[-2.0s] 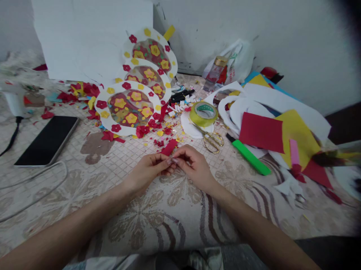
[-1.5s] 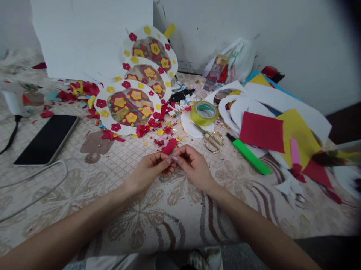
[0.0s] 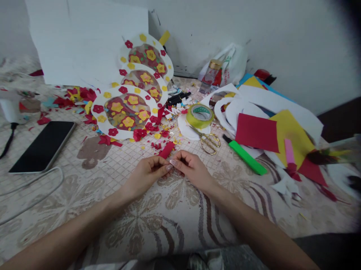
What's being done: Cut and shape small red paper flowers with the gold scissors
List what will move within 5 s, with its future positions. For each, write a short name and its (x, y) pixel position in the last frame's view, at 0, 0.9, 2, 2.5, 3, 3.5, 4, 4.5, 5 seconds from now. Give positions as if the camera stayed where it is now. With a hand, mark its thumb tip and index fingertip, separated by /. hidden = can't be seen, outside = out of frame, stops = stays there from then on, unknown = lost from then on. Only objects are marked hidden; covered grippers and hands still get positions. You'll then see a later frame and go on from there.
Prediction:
gold scissors: (204, 139) (202, 142) (175, 169) (176, 171) (177, 171) stops
small folded red paper piece: (170, 163) (163, 154) (158, 150) (159, 150) (160, 151) (160, 154) stops
left hand: (173, 168)/(172, 170) (164, 156)/(163, 158) (162, 155)/(161, 156) (161, 154)/(160, 156) (162, 155)/(161, 157) stops
right hand: (171, 162)/(173, 167) (193, 152)/(192, 147) (169, 179)/(180, 183) (171, 177)/(180, 184) (172, 178)/(182, 185) (180, 174)/(182, 187) (172, 178)/(186, 184) (172, 176)/(188, 185) (174, 178)/(186, 185)

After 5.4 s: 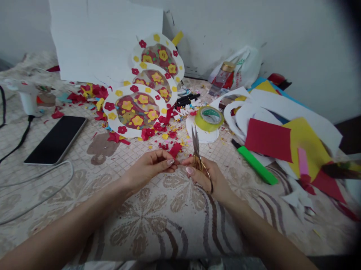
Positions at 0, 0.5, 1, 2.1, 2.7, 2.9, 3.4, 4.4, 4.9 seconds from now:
gold scissors: (199, 161) (193, 174) (194, 173) (198, 159) (199, 159) (198, 162) (193, 165) (191, 171) (192, 166)
left hand: (175, 162)/(174, 163) (174, 161)/(172, 163) (173, 162)/(172, 165) (178, 166)/(177, 167) (177, 166)/(177, 169) (176, 162)/(175, 166) (178, 170)/(178, 174) (176, 167)/(177, 167) (174, 163)/(176, 166)
right hand: (186, 168)/(184, 167) (192, 178)/(197, 189) (189, 183)/(202, 188) (184, 170)/(180, 162) (188, 168)/(181, 163) (199, 169)/(189, 173) (183, 179)/(178, 168) (181, 179)/(181, 177) (185, 175)/(181, 170)

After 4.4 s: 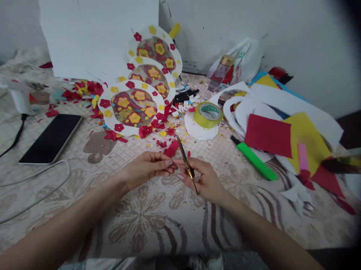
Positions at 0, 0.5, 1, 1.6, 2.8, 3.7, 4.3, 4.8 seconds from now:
small folded red paper piece: (174, 162) (174, 160) (165, 149) (166, 151) (163, 150) (163, 147) stops
left hand: (173, 164)/(175, 165) (172, 160)/(173, 163) (163, 151)/(164, 150) (164, 152)/(164, 151) (163, 148)/(163, 150) (165, 148)/(163, 151) (163, 148)/(160, 148) (164, 151)/(161, 148)
right hand: (178, 177)/(179, 175) (182, 173)/(179, 167) (189, 181)/(201, 183) (187, 179)/(202, 184) (181, 178)/(196, 179) (181, 177)/(195, 182) (182, 178)/(196, 183) (186, 175)/(196, 184)

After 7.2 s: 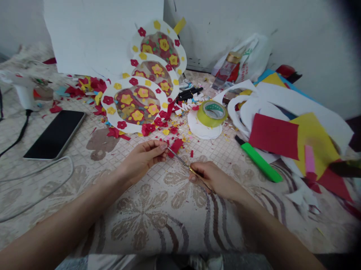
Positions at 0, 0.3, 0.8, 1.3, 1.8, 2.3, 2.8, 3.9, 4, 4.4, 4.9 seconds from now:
gold scissors: (191, 170) (191, 169) (190, 169) (191, 168) (191, 170) (191, 169) (190, 170) (190, 168) (190, 168) (191, 167) (205, 153)
right hand: (184, 178)/(199, 182) (184, 176)/(199, 183) (183, 175)/(199, 181) (187, 176)/(200, 183) (186, 178)/(200, 182) (186, 177)/(201, 183) (183, 176)/(198, 181) (184, 176)/(199, 181) (185, 176)/(200, 180) (185, 177)/(200, 181) (196, 158)/(207, 160)

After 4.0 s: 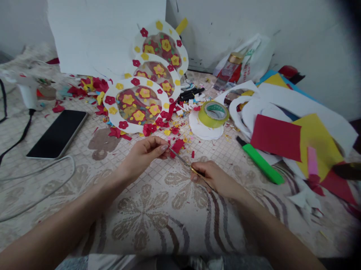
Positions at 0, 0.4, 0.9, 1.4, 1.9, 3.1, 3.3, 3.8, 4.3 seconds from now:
gold scissors: (192, 169) (192, 168) (206, 154) (215, 142) stops
small folded red paper piece: (169, 145) (168, 145) (167, 144) (176, 155) (180, 160) stops
left hand: (169, 147)/(168, 148) (169, 148)/(168, 148) (167, 146)/(166, 147) (175, 157)/(175, 153) (179, 163)/(178, 157) (177, 163)/(178, 159) stops
right hand: (186, 177)/(201, 181) (186, 177)/(201, 182) (198, 159)/(208, 161) (196, 158)/(191, 156) (184, 164)/(182, 163) stops

